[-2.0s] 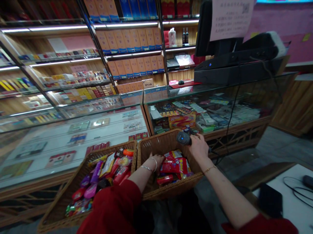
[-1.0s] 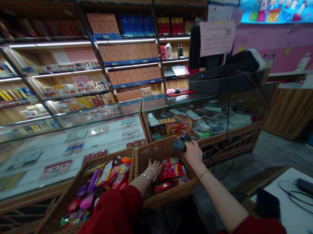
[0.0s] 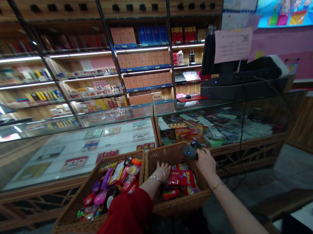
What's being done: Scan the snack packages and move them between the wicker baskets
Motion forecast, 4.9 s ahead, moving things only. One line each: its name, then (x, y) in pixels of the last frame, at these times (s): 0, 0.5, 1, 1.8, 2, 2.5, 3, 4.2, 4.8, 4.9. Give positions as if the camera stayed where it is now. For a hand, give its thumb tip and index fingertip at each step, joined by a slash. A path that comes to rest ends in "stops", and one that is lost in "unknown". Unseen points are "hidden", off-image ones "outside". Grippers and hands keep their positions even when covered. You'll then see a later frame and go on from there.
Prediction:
handheld barcode scanner: (191, 152) (190, 152) (174, 155) (164, 163) (164, 163) (164, 164) (164, 164) (169, 159) (162, 156) (161, 156)
large flat red snack packet: (180, 178) (170, 158) (160, 152) (159, 153) (159, 153) (159, 153) (160, 153) (157, 149) (129, 159) (120, 163)
left hand: (169, 185)/(171, 169) (164, 169)/(163, 153) (154, 163)/(153, 148) (153, 165)/(151, 149) (153, 165)/(151, 149) (153, 164)/(151, 148) (153, 164)/(151, 148) (151, 162)/(145, 148) (120, 176)/(110, 164) (113, 179)/(100, 169)
right hand: (198, 159)/(195, 152) (198, 159)/(194, 151) (183, 159)/(177, 152) (174, 164)/(167, 159) (174, 165)/(167, 159) (174, 165)/(167, 160) (175, 166)/(167, 160) (177, 163)/(171, 157) (171, 161)/(164, 154) (169, 161)/(163, 154)

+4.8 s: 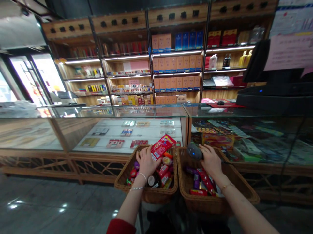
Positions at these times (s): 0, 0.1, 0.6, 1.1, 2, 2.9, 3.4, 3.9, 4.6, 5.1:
handheld barcode scanner: (195, 151) (194, 151) (194, 154) (204, 154) (215, 152) (214, 154) (215, 153) (212, 153) (203, 154) (203, 156)
large flat red snack packet: (162, 147) (155, 148) (150, 157) (144, 158) stops
purple candy stick: (197, 181) (197, 181) (197, 181) (197, 181) (197, 181) hidden hidden (192, 152) (186, 148) (186, 148)
left hand: (158, 158)/(151, 146) (152, 159)/(144, 148) (156, 159)/(147, 149) (178, 158)/(171, 145) (198, 164)/(193, 152) (203, 184)/(198, 178) (198, 168)/(195, 164) (188, 155)/(188, 150) (182, 152)/(182, 146) (181, 153)/(182, 147)
right hand: (204, 158)/(198, 150) (203, 157)/(196, 149) (203, 160)/(196, 152) (215, 161)/(207, 151) (224, 154)/(219, 152) (222, 154)/(217, 153) (223, 154)/(218, 153) (222, 156)/(216, 153) (214, 160)/(206, 154) (214, 162)/(206, 156)

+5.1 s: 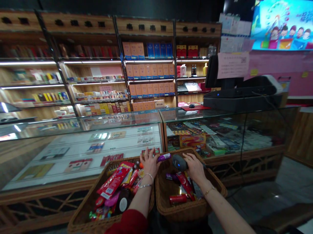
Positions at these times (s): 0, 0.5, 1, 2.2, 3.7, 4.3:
handheld barcode scanner: (180, 162) (179, 162) (179, 162) (179, 162) (172, 167) (176, 161)
left hand: (160, 163)/(160, 156) (159, 163)/(160, 157) (159, 163)/(160, 157) (160, 161)/(160, 155) (115, 177)/(109, 170) (125, 171)/(117, 163)
right hand: (190, 166)/(183, 161) (190, 166)/(182, 161) (189, 165)/(182, 161) (188, 163)/(181, 157) (182, 169)/(174, 160) (186, 166)/(179, 158)

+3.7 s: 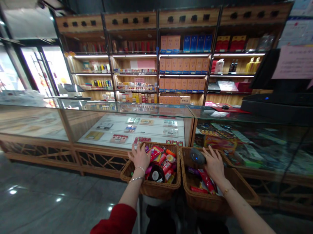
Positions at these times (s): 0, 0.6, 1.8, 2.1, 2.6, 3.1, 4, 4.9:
handheld barcode scanner: (198, 157) (203, 154) (217, 157) (217, 158) (217, 159) (217, 159) (218, 157) (204, 154)
red candy tube: (198, 190) (198, 190) (198, 190) (198, 190) (198, 190) (199, 180) (200, 163) (190, 150)
left hand: (149, 151)/(145, 144) (157, 149)/(151, 140) (198, 171)/(197, 160) (199, 179)/(199, 170) (201, 182)/(200, 182) (199, 189)/(198, 186) (197, 163)/(198, 160) (186, 152)/(188, 147)
right hand: (207, 162)/(200, 153) (213, 161)/(206, 151) (226, 161)/(221, 156) (226, 161)/(221, 157) (225, 161)/(220, 157) (225, 161)/(220, 157) (226, 162)/(221, 156) (213, 158)/(207, 153)

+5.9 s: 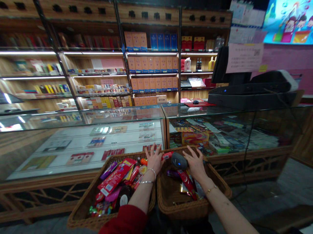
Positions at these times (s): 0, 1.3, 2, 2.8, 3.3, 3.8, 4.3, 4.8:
handheld barcode scanner: (179, 161) (180, 160) (181, 159) (176, 160) (176, 162) (179, 161) (188, 157) (196, 153)
red candy tube: (167, 155) (167, 155) (165, 152) (145, 158) (130, 168) (130, 168) hidden hidden
left hand: (164, 160)/(165, 155) (164, 160)/(165, 155) (164, 156)/(162, 152) (141, 164)/(141, 157) (131, 171)/(128, 157) (137, 169)/(132, 156) (161, 166)/(155, 148) (177, 172)/(173, 151)
right hand: (190, 163)/(182, 159) (190, 163)/(182, 157) (189, 162)/(183, 156) (186, 164)/(179, 157) (186, 165)/(179, 159) (187, 164)/(181, 158) (196, 161)/(191, 154) (204, 156)/(199, 152)

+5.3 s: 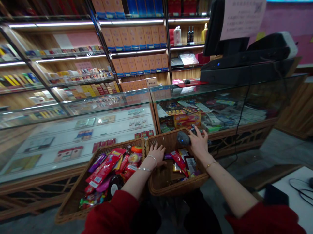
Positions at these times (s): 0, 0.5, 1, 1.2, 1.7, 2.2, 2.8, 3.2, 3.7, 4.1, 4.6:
handheld barcode scanner: (184, 138) (185, 138) (185, 138) (185, 136) (185, 138) (178, 142) (171, 146) stops
purple candy stick: (168, 156) (168, 156) (169, 158) (169, 157) (165, 147) (159, 142) stops
left hand: (165, 165)/(167, 149) (166, 160)/(167, 154) (172, 156)/(171, 152) (165, 161)/(167, 156) (163, 152)/(163, 146) (157, 150)/(155, 143) (155, 149)/(153, 143) stops
right hand: (192, 141)/(187, 138) (193, 142)/(189, 138) (193, 141)/(188, 137) (192, 141)/(188, 136) (192, 143)/(188, 138) (187, 144)/(180, 139) (181, 147)/(174, 143) stops

